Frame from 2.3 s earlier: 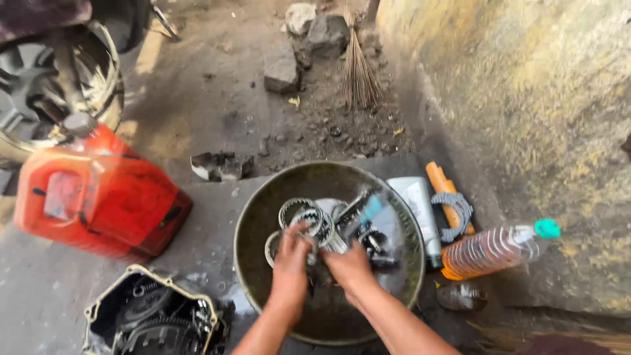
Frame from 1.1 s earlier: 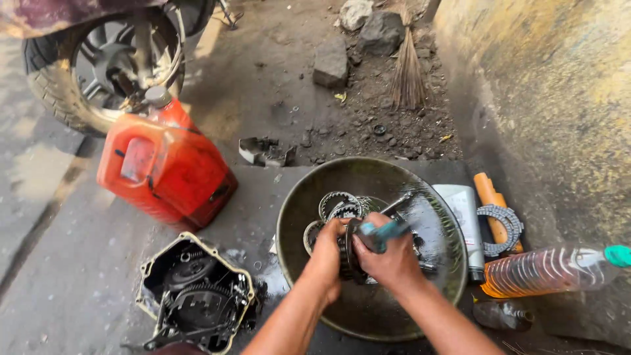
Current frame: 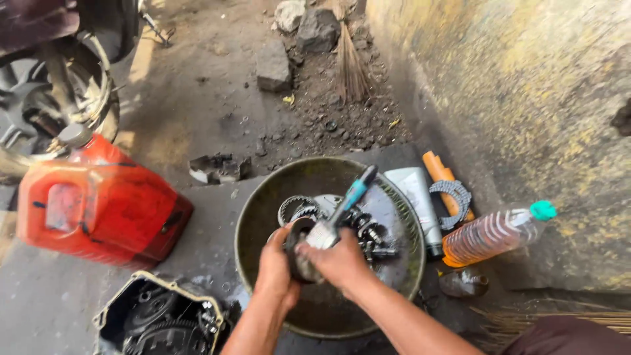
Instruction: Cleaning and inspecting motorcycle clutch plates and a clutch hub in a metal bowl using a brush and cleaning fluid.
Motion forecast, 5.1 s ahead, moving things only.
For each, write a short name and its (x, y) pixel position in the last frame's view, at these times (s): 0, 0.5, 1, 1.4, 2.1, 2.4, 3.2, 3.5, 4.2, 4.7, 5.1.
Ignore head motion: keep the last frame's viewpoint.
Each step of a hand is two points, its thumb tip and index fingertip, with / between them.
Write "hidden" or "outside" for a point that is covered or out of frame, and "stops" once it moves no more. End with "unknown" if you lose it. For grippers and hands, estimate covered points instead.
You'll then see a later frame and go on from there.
round metal clutch hub: (302, 250) (309, 245) (304, 244) (308, 248) (303, 247) (305, 253) (306, 253) (307, 247) (290, 243) (303, 252) (303, 249)
teal-handled paintbrush: (330, 225) (339, 208) (333, 212) (339, 217) (317, 234) (339, 222) (332, 220) (330, 220) (323, 216) (331, 216) (331, 214)
left hand: (288, 223)/(305, 221) (301, 229)/(310, 217) (285, 224)/(301, 221) (294, 222)/(301, 224) (284, 223)/(303, 222) (297, 231)/(304, 230) (291, 227)/(305, 221) (294, 227)/(318, 223) (282, 226)/(290, 206) (290, 227)/(307, 215) (294, 232)/(305, 223)
right hand: (302, 239)/(321, 230) (318, 224)/(327, 218) (309, 230)/(325, 219) (315, 237)/(327, 226) (315, 235)/(325, 217) (315, 231)/(322, 224) (313, 241)/(316, 242) (310, 235)/(318, 228) (301, 240)/(304, 240) (313, 228)/(318, 225) (312, 229)/(316, 224)

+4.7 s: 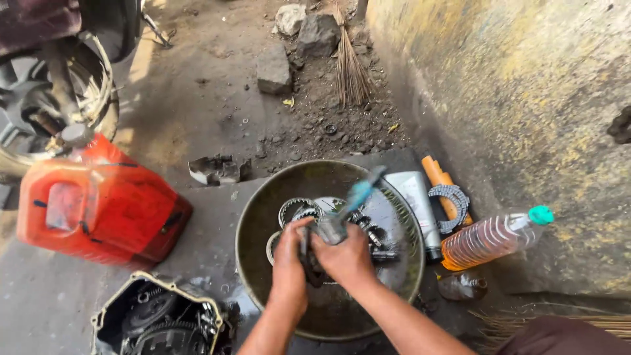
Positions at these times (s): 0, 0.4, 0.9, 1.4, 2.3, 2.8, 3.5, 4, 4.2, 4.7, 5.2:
round metal clutch hub: (310, 256) (310, 253) (309, 254) (297, 245) (319, 248) (318, 257) (299, 246) (312, 252) (314, 256) (300, 261) (297, 254)
teal-handled paintbrush: (337, 221) (338, 219) (319, 233) (338, 226) (347, 219) (343, 228) (322, 227) (334, 225) (343, 234) (322, 235) (333, 223)
left hand: (298, 231)/(314, 220) (301, 236)/(312, 227) (283, 223)/(299, 218) (290, 224)/(302, 216) (308, 227)/(318, 225) (304, 231)/(315, 228) (291, 215)/(304, 220) (304, 222)/(312, 223) (302, 233)/(313, 233) (291, 233)/(307, 231) (282, 229)/(299, 230)
right hand: (320, 232)/(324, 229) (319, 233)/(322, 229) (313, 231)/(323, 227) (322, 239)/(322, 243) (326, 236)/(339, 233) (327, 246)/(331, 239) (310, 249)/(322, 242) (328, 236)/(330, 222) (321, 249)/(331, 234) (309, 251)/(320, 242) (318, 238)/(330, 231)

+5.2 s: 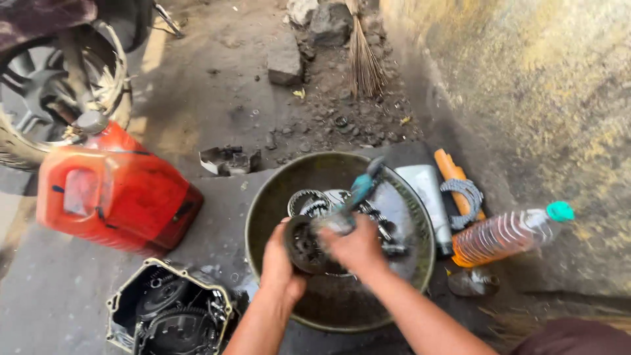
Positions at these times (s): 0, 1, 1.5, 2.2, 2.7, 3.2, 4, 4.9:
round metal clutch hub: (307, 245) (301, 231) (295, 224) (304, 244) (297, 253) (299, 252) (303, 256) (312, 253)
teal-handled paintbrush: (343, 214) (357, 234) stops
small grimy squirt bottle: (472, 282) (462, 285) (471, 227) hidden outside outside outside outside
left hand: (292, 219)/(309, 220) (277, 205)/(304, 211) (262, 200)/(294, 196) (279, 214)/(312, 219) (279, 220)/(307, 235) (281, 224)/(310, 233) (286, 217)/(316, 239) (292, 229)/(323, 239)
right hand: (328, 229)/(340, 222) (475, 288)/(483, 258) (506, 230)/(512, 202) outside outside/(323, 327) outside/(325, 311) outside/(328, 329) outside/(332, 305)

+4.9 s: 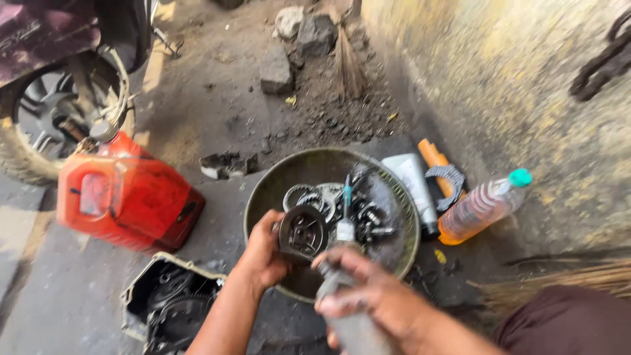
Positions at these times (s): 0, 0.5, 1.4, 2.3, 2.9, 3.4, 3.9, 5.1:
round metal clutch hub: (303, 235) (302, 230) (296, 208) (304, 211) (312, 220) (312, 218) (307, 214) (301, 196)
small grimy squirt bottle: (352, 318) (354, 319) (361, 305) (375, 290) (380, 305) (379, 294) (376, 296) (361, 315)
left hand: (283, 214)/(312, 222) (279, 208)/(308, 205) (288, 218)/(299, 180) (315, 231)/(306, 186) (296, 214)/(299, 194) (307, 211)/(296, 186) (284, 195)/(305, 198) (277, 185)/(313, 191)
right hand: (327, 307)/(317, 268) (329, 312)/(315, 272) (340, 290)/(326, 252) (351, 277)/(338, 242) (349, 289)/(335, 256) (350, 282)/(339, 246) (347, 284)/(335, 252) (330, 302)/(316, 261)

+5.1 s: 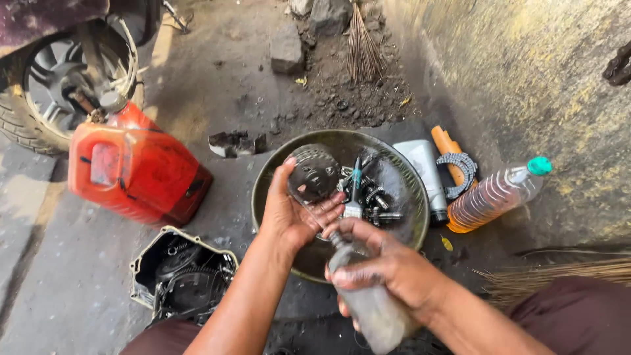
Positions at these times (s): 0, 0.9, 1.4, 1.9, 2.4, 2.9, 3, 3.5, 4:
round metal clutch hub: (313, 175) (312, 183) (319, 193) (311, 185) (324, 176) (301, 178) (299, 180) (294, 175) (317, 198)
small grimy squirt bottle: (369, 294) (383, 279) (371, 285) (370, 289) (416, 208) (456, 245) (451, 244) (453, 246) (465, 241)
left hand: (289, 161)/(324, 171) (304, 184)/(307, 157) (290, 161)/(328, 178) (281, 170)/(314, 163) (334, 173)/(313, 151) (306, 168)/(295, 149) (305, 171)/(294, 150) (278, 157)/(299, 158) (327, 186)/(322, 170)
right hand: (339, 278)/(326, 239) (356, 256)/(347, 220) (345, 270)/(331, 232) (345, 281)/(329, 238) (389, 215)/(420, 172) (456, 236)/(466, 216) (455, 241)/(467, 222) (454, 243)/(468, 212) (448, 199)/(456, 174)

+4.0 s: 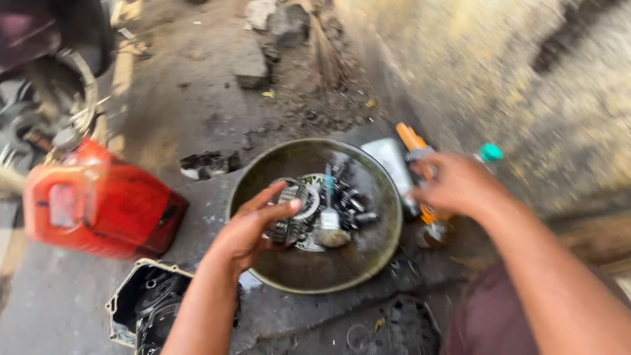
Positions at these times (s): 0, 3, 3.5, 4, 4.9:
round metal clutch hub: (285, 212) outside outside hidden hidden
teal-handled paintbrush: (329, 210) (329, 210) (329, 210) (329, 210) (340, 200)
left hand: (291, 199)/(288, 183) outside outside (80, 317)/(90, 300) (295, 191)/(296, 191)

